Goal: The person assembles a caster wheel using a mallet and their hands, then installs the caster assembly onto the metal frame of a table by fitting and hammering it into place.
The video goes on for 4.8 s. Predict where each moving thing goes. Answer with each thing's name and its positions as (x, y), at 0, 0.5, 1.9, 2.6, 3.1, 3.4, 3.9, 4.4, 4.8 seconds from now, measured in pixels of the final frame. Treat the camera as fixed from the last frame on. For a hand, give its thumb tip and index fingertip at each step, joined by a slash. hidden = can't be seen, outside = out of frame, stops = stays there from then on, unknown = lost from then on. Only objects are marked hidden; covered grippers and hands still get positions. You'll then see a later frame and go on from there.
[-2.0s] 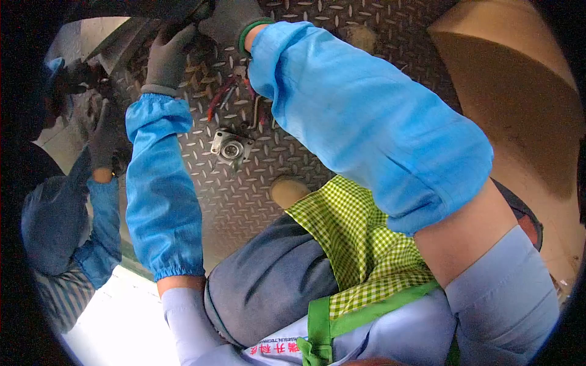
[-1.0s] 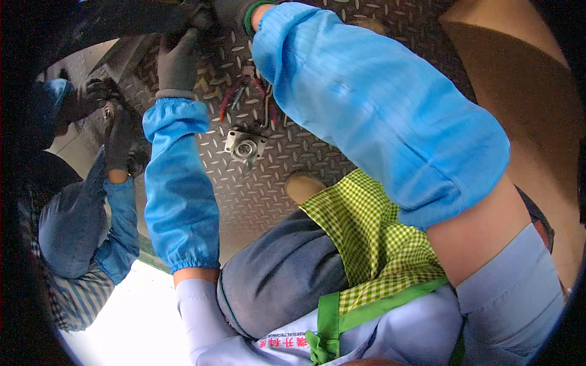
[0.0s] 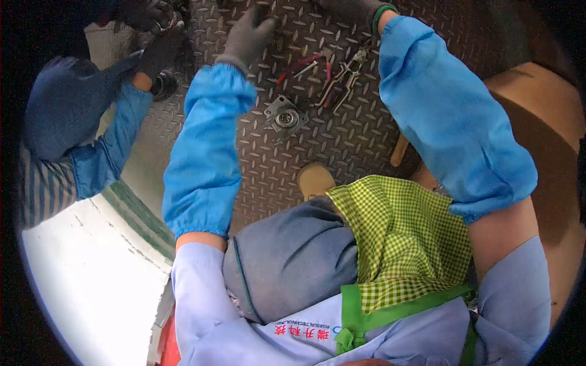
left hand: (274, 22)/(266, 6) (300, 101)/(303, 92) outside outside outside outside outside outside outside
right hand: outside outside (344, 9)/(331, 1) (349, 5)/outside (332, 4)/outside (336, 4)/outside (346, 7)/outside (339, 5)/outside (339, 3)/outside

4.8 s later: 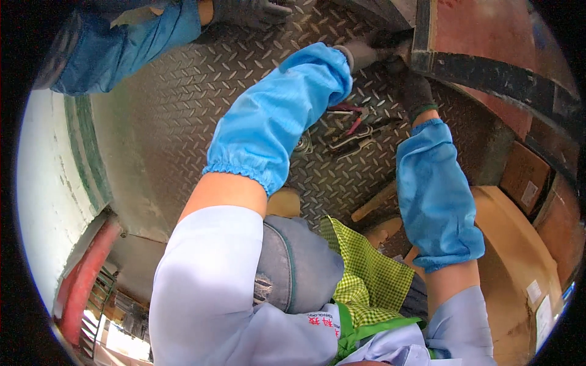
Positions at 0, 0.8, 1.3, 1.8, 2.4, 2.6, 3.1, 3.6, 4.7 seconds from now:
wooden-handled mallet: (375, 200) (375, 200) (375, 200) (375, 200) (375, 200) (375, 200) (375, 200) (375, 200) (381, 152)
metal locking pliers: (359, 137) (359, 137) (359, 137) (359, 137) (359, 137) (359, 137) (365, 135) (392, 181) hidden
left hand: (386, 49)/(385, 39) (390, 56)/(384, 46) (384, 57)/(375, 51) (381, 61)/(366, 59) (350, 104)/(355, 87) (342, 102)/(343, 92) (335, 98)/(341, 86) (333, 98)/(344, 79) (383, 216)/(361, 183)
right hand: (395, 73)/(395, 65) (395, 74)/(393, 63) (394, 79)/(397, 69) (394, 72)/(392, 62) (389, 154)/(394, 140) (359, 138)/(373, 136) (357, 139)/(376, 135) (390, 178)/(404, 176) (368, 190)/(366, 181)

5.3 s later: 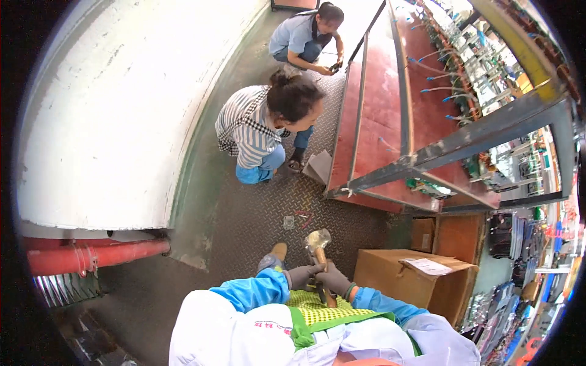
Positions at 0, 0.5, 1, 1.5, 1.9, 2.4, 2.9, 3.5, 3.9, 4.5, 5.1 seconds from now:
wooden-handled mallet: (320, 253) (345, 254) (346, 241) (319, 239) (311, 233) (333, 233) (356, 258) (345, 239) hidden hidden hidden
gray caster wheel: (335, 68) (335, 68) (335, 68) (335, 68) (335, 63) (354, 39) (332, 193) (312, 222) (319, 223) (329, 230) (322, 231)
silver caster fork bracket: hidden hidden hidden (329, 95) (328, 86) (354, 71) (323, 187) (307, 216) (313, 216) (321, 226) (317, 241)
left hand: (323, 264)/(327, 274) (340, 257)/(327, 264) (344, 125)/(344, 125) (318, 95)/(318, 98) (324, 73)/(329, 75) (340, 64)/(361, 69) (313, 184)/(329, 187) (305, 220)/(308, 216) (318, 221)/(322, 217) (316, 230)/(316, 223) (319, 236)/(320, 223)
right hand: (317, 276)/(319, 270) (345, 280)/(348, 268) (336, 275)/(347, 269) (298, 278)/(317, 277) (288, 269)/(309, 272) (317, 273)/(332, 268) (355, 281)/(363, 274) (343, 261)/(352, 248) (329, 241)/(341, 230) (329, 235)/(328, 229) (331, 235)/(329, 232)

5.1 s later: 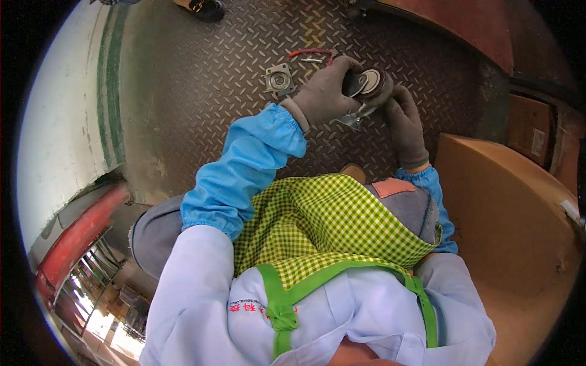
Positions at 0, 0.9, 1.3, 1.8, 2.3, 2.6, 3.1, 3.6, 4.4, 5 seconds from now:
gray caster wheel: (373, 86) (370, 65) (365, 66) (365, 65) (361, 68) (365, 73) (367, 78) (312, 68) (337, 62) (352, 89)
silver caster fork bracket: (355, 113) (354, 94) (347, 66) (348, 98) (343, 102) (346, 104) (351, 85) (307, 93) (337, 86) (343, 93)
silver axle bolt: hidden hidden hidden (383, 84) (375, 83) (363, 81) (345, 79) (329, 78) (352, 66) hidden
left hand: (359, 102)/(358, 69) (354, 80)/(354, 50) (364, 84)/(356, 53) (351, 78)/(350, 51) (347, 92)/(349, 69) (349, 92)/(347, 67) (351, 93)/(353, 65) (314, 85)/(320, 75) (323, 60)/(340, 64) (347, 106)/(340, 77)
right hand: (391, 97)/(383, 90) (387, 82)/(382, 74) (355, 81)/(368, 48) (368, 96)/(384, 61) (356, 91)/(368, 57) (359, 90)/(378, 61) (359, 94)/(381, 62) (365, 49)/(370, 35) (385, 146)/(406, 133) (394, 140)/(403, 136)

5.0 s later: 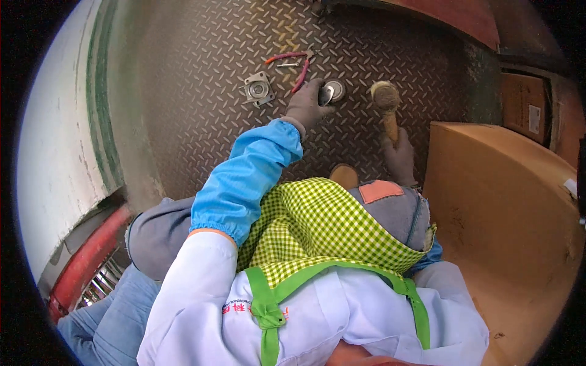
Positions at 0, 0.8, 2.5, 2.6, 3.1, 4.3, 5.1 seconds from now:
wooden-handled mallet: (388, 110) (401, 85) (404, 90) (405, 99) hidden (392, 104) (392, 104)
gray caster wheel: (334, 91) (333, 95) (331, 76) (332, 75) (345, 87) (358, 121) (320, 94)
silver caster fork bracket: (325, 96) (328, 103) (336, 99) (336, 99) (341, 118) (341, 152) (325, 143)
silver axle bolt: hidden hidden (346, 82) (351, 80) hidden (372, 131) (390, 100)
left hand: (331, 109)/(320, 80) (334, 111)/(319, 81) (320, 89)/(307, 70) (331, 96)/(336, 80) (341, 107)/(348, 79) (357, 137)/(363, 103) (335, 115)/(328, 90)
right hand: (384, 137)/(394, 132) (393, 124)/(394, 116) (397, 106)/(401, 104) (400, 118)/(412, 115) (362, 93)/(363, 89) (375, 134)/(382, 133) (397, 109)/(390, 113)

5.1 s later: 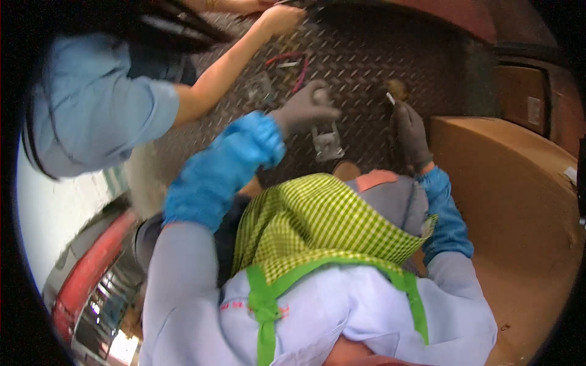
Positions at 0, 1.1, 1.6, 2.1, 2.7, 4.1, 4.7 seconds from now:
wooden-handled mallet: (397, 91) (397, 91) (397, 91) (397, 106) (402, 107) (398, 98) (398, 98)
gray caster wheel: (320, 95) (325, 79) stops
silver caster fork bracket: (327, 144) hidden (317, 159) (315, 106) (318, 107) (316, 105) (299, 133)
silver axle bolt: (391, 99) (356, 84) (356, 84) (356, 84) (356, 84) hidden hidden
left hand: (336, 115)/(329, 91) (308, 204)/(313, 186) (313, 157)/(321, 148) (305, 99)/(318, 82) (315, 101)/(324, 86) (312, 125)/(296, 92) (292, 132)/(289, 132)
right hand: (399, 108)/(393, 113) (358, 168)/(362, 159) (368, 137)/(372, 124) (396, 138)/(412, 124) (403, 139)/(412, 137) (355, 103)/(364, 78) (326, 78)/(331, 56)

